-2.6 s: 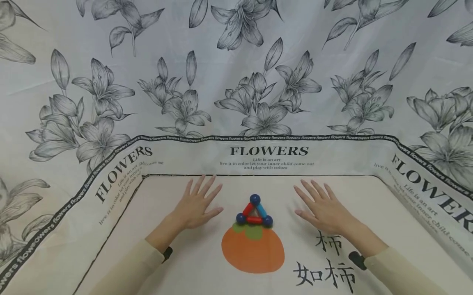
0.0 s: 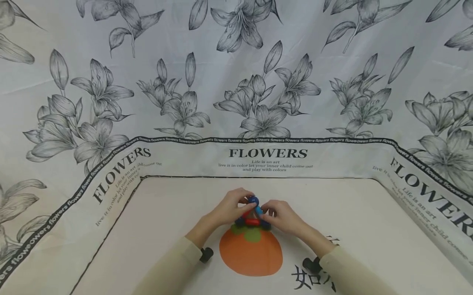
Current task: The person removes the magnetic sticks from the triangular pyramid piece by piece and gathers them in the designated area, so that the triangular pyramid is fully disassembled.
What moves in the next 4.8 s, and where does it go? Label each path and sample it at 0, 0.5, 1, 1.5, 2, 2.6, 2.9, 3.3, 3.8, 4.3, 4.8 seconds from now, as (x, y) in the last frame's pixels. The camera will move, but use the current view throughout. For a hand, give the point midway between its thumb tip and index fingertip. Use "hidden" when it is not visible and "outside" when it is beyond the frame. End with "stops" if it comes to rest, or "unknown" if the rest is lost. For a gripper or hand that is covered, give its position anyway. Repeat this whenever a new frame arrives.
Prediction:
dark blue magnetic ball: (253, 201) (253, 201) (251, 199) (243, 196) (232, 198) (224, 208) (222, 210) (222, 215) stops
yellow-green magnetic stick: hidden hidden hidden (246, 200) (240, 202) (233, 207) (232, 208) stops
red magnetic stick: (246, 214) (247, 214) (245, 212) (241, 211) (236, 211) (233, 218) (232, 219) (233, 222) stops
dark blue magnetic ball: (239, 223) (239, 223) (240, 222) (238, 222) (238, 224) (242, 228) (243, 229) stops
left hand: (264, 202) (265, 203) (262, 200) (253, 196) (243, 197) (233, 210) (232, 211) (230, 216) stops
right hand: (266, 213) (263, 211) (264, 212) (271, 212) (277, 211) (282, 214) (283, 215) stops

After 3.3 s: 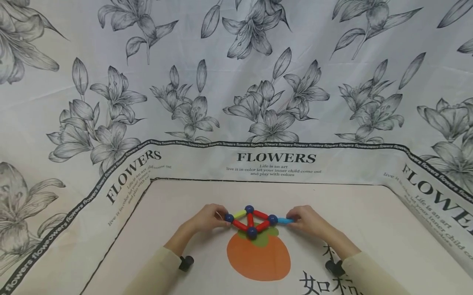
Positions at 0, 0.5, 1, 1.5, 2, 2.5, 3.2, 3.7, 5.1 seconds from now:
right hand: (293, 223) (293, 223) (294, 222) (293, 221) (286, 214) (271, 213) (256, 211) (248, 213) (246, 216)

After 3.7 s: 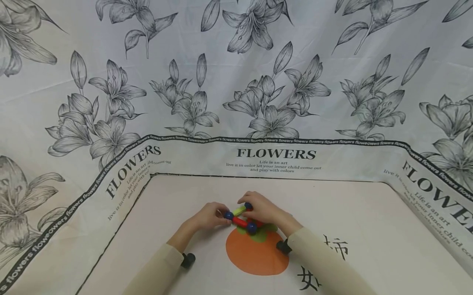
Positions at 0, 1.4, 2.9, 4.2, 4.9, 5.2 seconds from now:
magnetic stick-and-ball pyramid: (256, 220) (257, 221) (264, 213) stops
dark blue magnetic ball: (229, 216) (229, 217) (229, 219) (228, 218) (228, 202) (235, 194)
left hand: (239, 218) (238, 220) (238, 220) (236, 219) (237, 203) (243, 195)
right hand: (248, 209) (245, 212) (249, 227) stops

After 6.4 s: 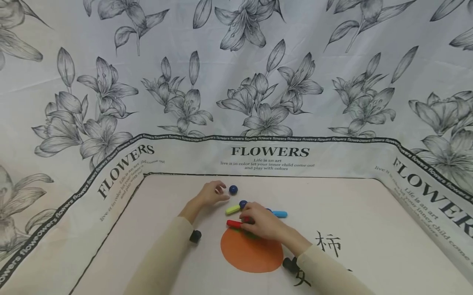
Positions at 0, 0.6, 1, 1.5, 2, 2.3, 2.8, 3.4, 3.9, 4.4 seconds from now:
magnetic stick-and-ball pyramid: (258, 211) (258, 211) (250, 217) stops
yellow-green magnetic stick: (233, 210) (233, 210) (233, 209) (233, 208) (234, 208) (234, 208) (234, 209) (231, 211) (218, 203) (202, 199)
left hand: (235, 193) (235, 206) (238, 210) (239, 210) (239, 211) (239, 211) (239, 211) (237, 211) (225, 205) (208, 199)
right hand: (247, 223) (254, 211) (252, 203) stops

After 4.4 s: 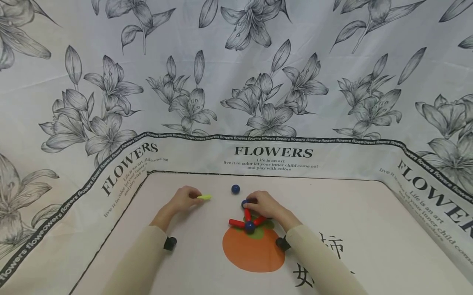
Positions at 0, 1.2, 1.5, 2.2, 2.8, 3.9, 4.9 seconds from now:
red magnetic stick: (236, 223) (236, 223) (236, 223) (236, 223) (237, 223) (236, 220) (203, 214)
left hand: (210, 198) (205, 200) (207, 201) (234, 216) (244, 224) (243, 224) (209, 216)
right hand: (252, 203) (254, 203) (258, 205) (260, 219) (254, 226) stops

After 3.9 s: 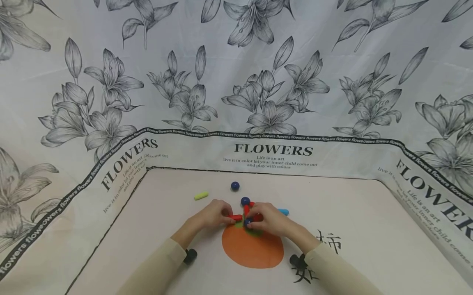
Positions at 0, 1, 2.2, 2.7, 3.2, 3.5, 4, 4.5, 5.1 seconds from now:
red magnetic stick: (236, 217) (202, 210) (197, 208) stops
dark blue magnetic ball: (248, 222) (248, 222) (248, 224) (248, 223) (246, 221) (246, 220) (246, 220) (240, 218) (237, 215)
left hand: (242, 221) (209, 213) (206, 204) (241, 220) (256, 223) (256, 222) (255, 222) (250, 219) (246, 217)
right hand: (253, 223) (253, 224) (262, 222) stops

